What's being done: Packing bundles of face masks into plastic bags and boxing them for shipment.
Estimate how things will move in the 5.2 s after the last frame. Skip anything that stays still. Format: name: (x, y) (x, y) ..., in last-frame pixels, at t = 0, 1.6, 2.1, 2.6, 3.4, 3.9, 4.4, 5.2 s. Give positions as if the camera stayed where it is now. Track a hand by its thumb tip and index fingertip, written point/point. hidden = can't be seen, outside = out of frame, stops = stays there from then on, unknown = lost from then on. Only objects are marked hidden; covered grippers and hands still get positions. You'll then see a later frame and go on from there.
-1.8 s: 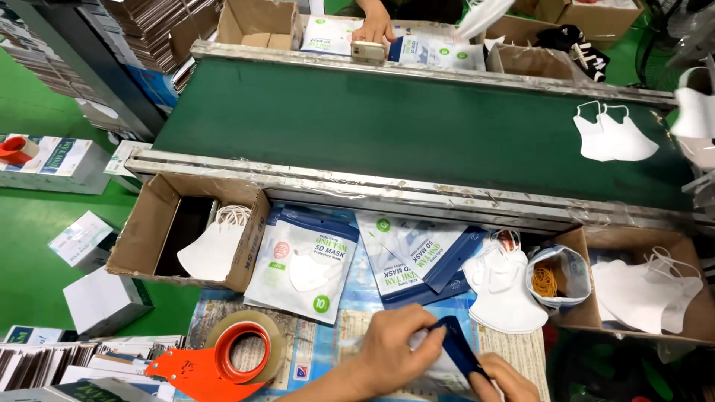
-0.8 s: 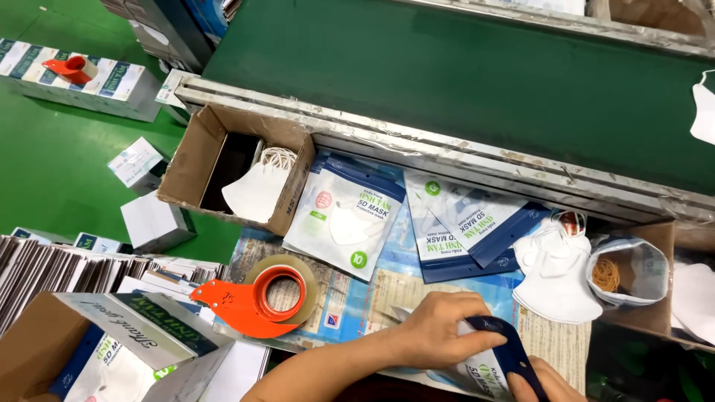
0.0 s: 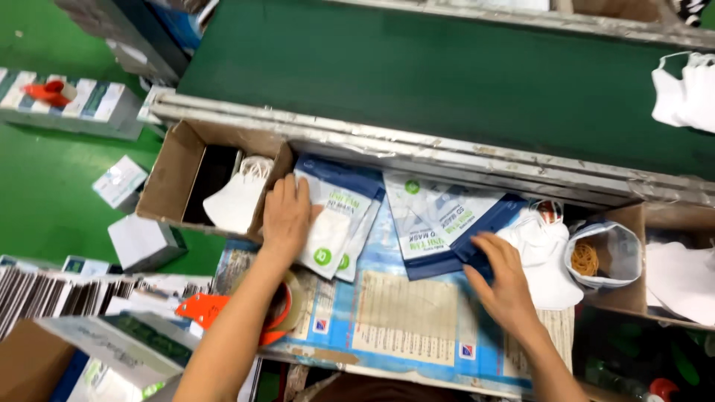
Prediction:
white and navy mask bag: (456, 214) (439, 196) (453, 204) (458, 203) (444, 201) stops
bundle of white face masks: (686, 95) (686, 95) (686, 95) (686, 95) (601, 75) (533, 108) (458, 281) (443, 334)
left hand: (322, 211)/(304, 175) (451, 255)/(441, 215) (454, 253)/(448, 232) (465, 260)/(465, 233) (461, 267)/(455, 237) (458, 268)/(447, 233) (442, 302)/(444, 271) (436, 350)/(447, 324)
right hand: (468, 268)/(476, 240) (619, 337)/(632, 295) outside outside (545, 91)/(615, 46) (566, 128)/(572, 99) (451, 317)/(471, 269) (444, 345)/(449, 311)

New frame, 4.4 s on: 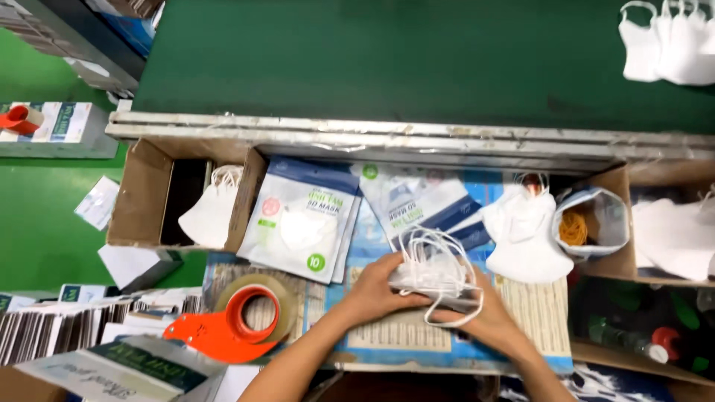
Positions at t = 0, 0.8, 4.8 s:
bundle of white face masks: (436, 274) (428, 329) hidden
left hand: (422, 298)/(420, 266) (422, 345)/(429, 318) unknown
right hand: (435, 309)/(448, 258) (431, 336)/(432, 303) unknown

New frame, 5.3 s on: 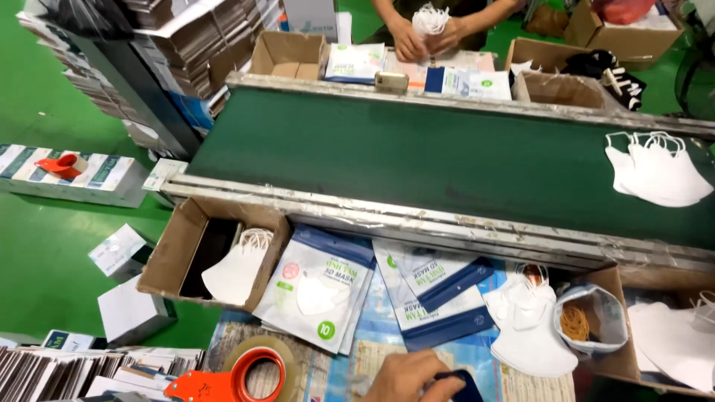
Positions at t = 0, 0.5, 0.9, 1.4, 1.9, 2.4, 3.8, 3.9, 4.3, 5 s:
white and navy mask bag: (447, 389) (432, 391) (319, 290) (310, 290) stops
white and navy mask bag: (438, 272) (438, 272) (438, 272) (437, 274) (440, 295) (431, 291) (402, 277) stops
bundle of white face masks: (657, 171) (657, 171) (657, 171) (657, 171) (657, 171) (657, 171) (474, 281) (457, 312) outside outside
left hand: (458, 387)/(443, 381) (414, 374)/(397, 340) (313, 278)/(307, 253) (444, 298)/(445, 278) (435, 360)/(433, 318) (427, 337)/(435, 311) (437, 334)/(423, 295) (441, 333)/(433, 300) outside/(439, 362) outside

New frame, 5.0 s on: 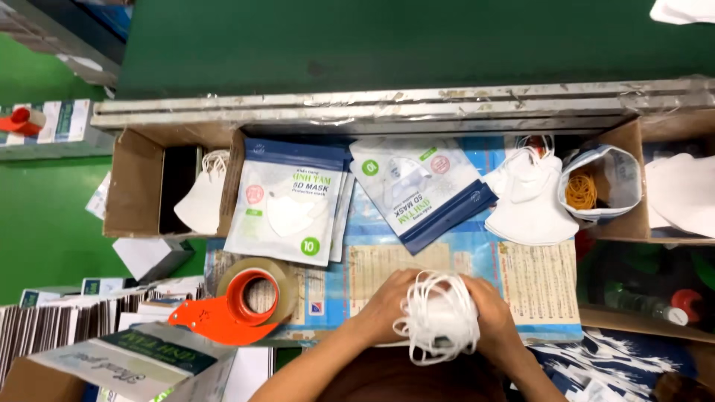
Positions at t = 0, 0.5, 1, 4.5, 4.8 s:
white and navy mask bag: (418, 190) (419, 175) (412, 176) (476, 344) (446, 314)
bundle of white face masks: (440, 315) (548, 238) (520, 238) hidden hidden
left hand: (433, 318)/(443, 288) (442, 229)/(448, 212) (437, 223)/(430, 213) (468, 330)/(448, 329) (423, 293)/(409, 300)
right hand: (448, 308)/(453, 272) (493, 250)/(482, 255) (475, 250)/(471, 234) (504, 336)/(504, 318) (482, 319)/(479, 296)

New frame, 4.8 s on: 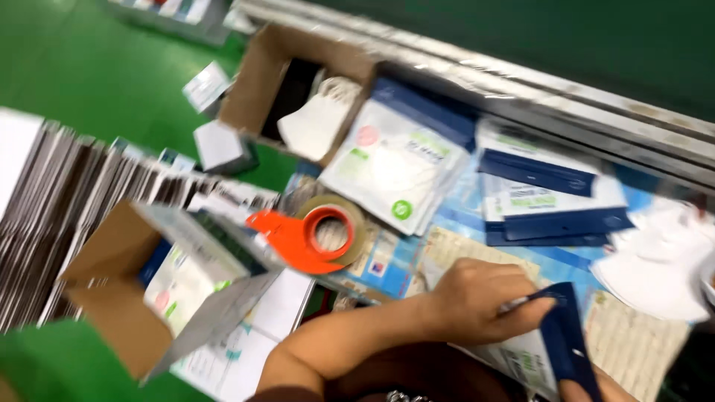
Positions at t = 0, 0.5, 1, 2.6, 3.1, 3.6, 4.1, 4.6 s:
white and navy mask bag: (525, 341) (425, 144) (409, 150) hidden hidden hidden hidden hidden
stack of filled mask bags: (404, 157) (404, 157) (418, 161) (322, 247) (105, 276) (328, 167) (441, 148) (406, 170)
printed cardboard mask box: (173, 288) (173, 288) (173, 288) (173, 288) (173, 288) (173, 288) (173, 288) (179, 267)
left hand: (550, 316)/(527, 314) (414, 154)/(395, 111) (392, 154)/(380, 139) (269, 276)/(270, 229) (88, 288)/(82, 277) (300, 186)/(302, 158) (416, 170)/(403, 141) (233, 288)/(216, 248)
right hand: (550, 362)/(557, 339) (480, 141)/(470, 148) (411, 162)/(433, 146) (571, 114)/(559, 102) unknown

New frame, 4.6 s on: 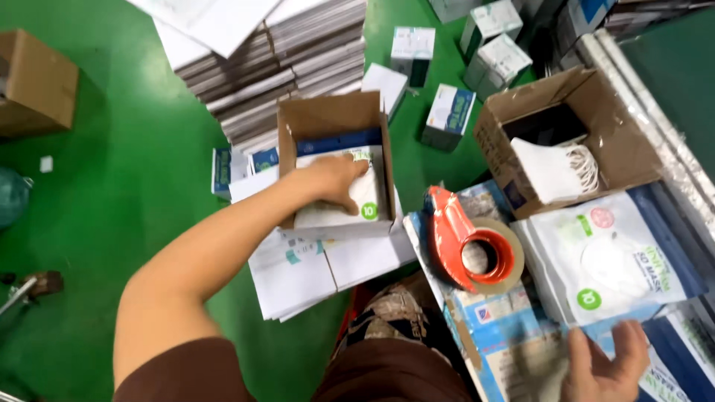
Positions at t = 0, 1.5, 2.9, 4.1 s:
printed cardboard mask box: (337, 165) (325, 214) (333, 224) (338, 238)
orange tape dispenser: (471, 246) (471, 246) (349, 235) (368, 250)
left hand: (351, 215)/(362, 174) (324, 159)/(312, 143) (294, 194)/(309, 202) (312, 203)/(309, 209)
right hand: (573, 334)/(619, 329) (342, 278)/(347, 215) (378, 258)/(375, 233) (372, 251)/(384, 228)

